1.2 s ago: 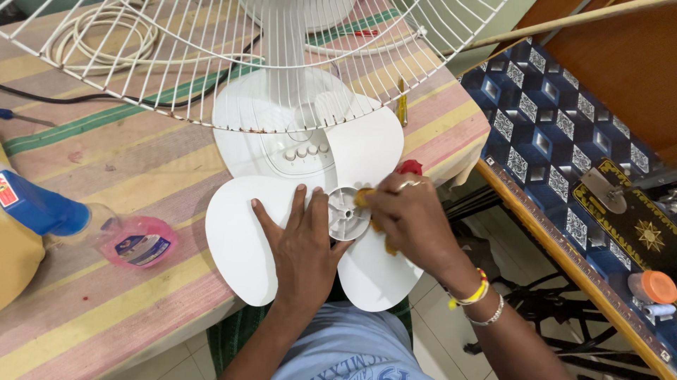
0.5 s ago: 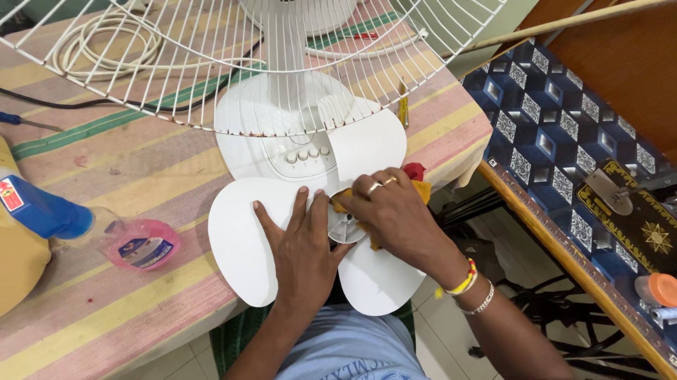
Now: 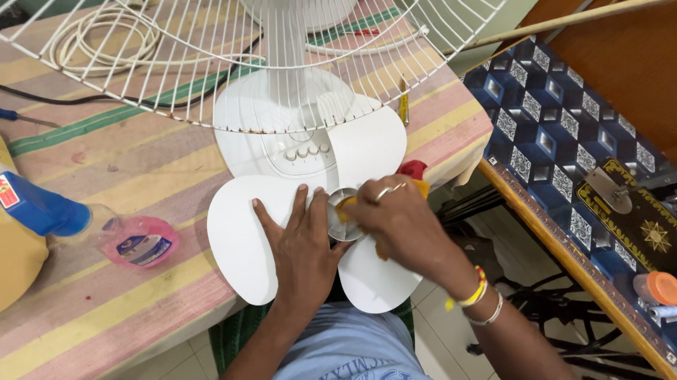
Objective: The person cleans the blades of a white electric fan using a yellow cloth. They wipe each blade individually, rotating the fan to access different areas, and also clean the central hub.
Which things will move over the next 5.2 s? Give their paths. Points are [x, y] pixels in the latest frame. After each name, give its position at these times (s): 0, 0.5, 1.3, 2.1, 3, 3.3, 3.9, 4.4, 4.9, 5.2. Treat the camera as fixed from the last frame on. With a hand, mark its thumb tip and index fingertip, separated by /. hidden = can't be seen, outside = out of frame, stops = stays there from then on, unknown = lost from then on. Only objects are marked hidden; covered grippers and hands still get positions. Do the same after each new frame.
white three-blade fan propeller: [348, 215] [350, 214] [333, 204] [341, 202] [339, 220] [336, 219] [336, 222] [340, 216] [341, 210] [337, 211]
yellow cloth with red part: [389, 206] [401, 210] [420, 196] [403, 211] [422, 195] [408, 193] [400, 208] [409, 221] [409, 212] [415, 211]
left hand: [347, 245]/[320, 193] [351, 245]/[322, 192] [345, 234]/[308, 183] [341, 225]/[324, 176] [348, 251]/[332, 191] [348, 249]/[326, 191] [346, 252]/[327, 193] [324, 244]/[358, 183] [360, 239]/[326, 189] [350, 234]/[327, 185]
right hand: [368, 227]/[344, 210] [392, 227]/[380, 201] [384, 229]/[373, 205] [352, 255]/[340, 234] [375, 195]/[363, 176] [361, 205]/[349, 188] [406, 168]/[403, 160] [415, 169]/[414, 160] [369, 214]/[366, 187] [383, 210]/[381, 177]

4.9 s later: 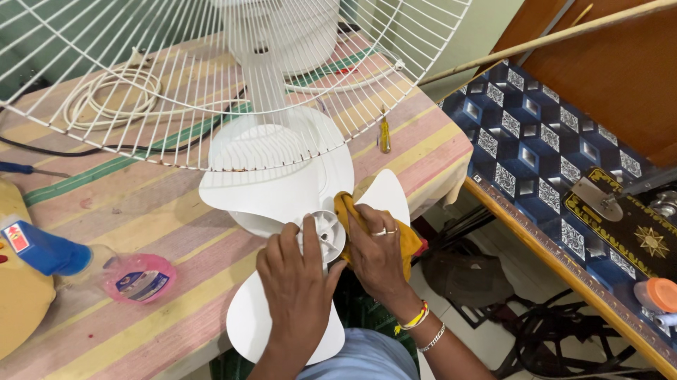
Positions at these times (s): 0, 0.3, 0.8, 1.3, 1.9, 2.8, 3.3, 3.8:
white three-blade fan propeller: [323, 236] [320, 238] [315, 251] stops
yellow cloth with red part: [389, 234] [396, 233] [371, 213] [366, 219] [365, 212] [345, 214] [334, 205] [345, 225]
left hand: [343, 264]/[306, 218] [335, 260]/[308, 214] [326, 282]/[301, 225] stops
right hand: [352, 239]/[347, 213] [366, 234]/[360, 203] [336, 221]/[319, 203] [349, 242]/[335, 233] [356, 176]/[364, 172] [303, 216]/[286, 207] [288, 165]/[286, 155] [334, 229]/[320, 218]

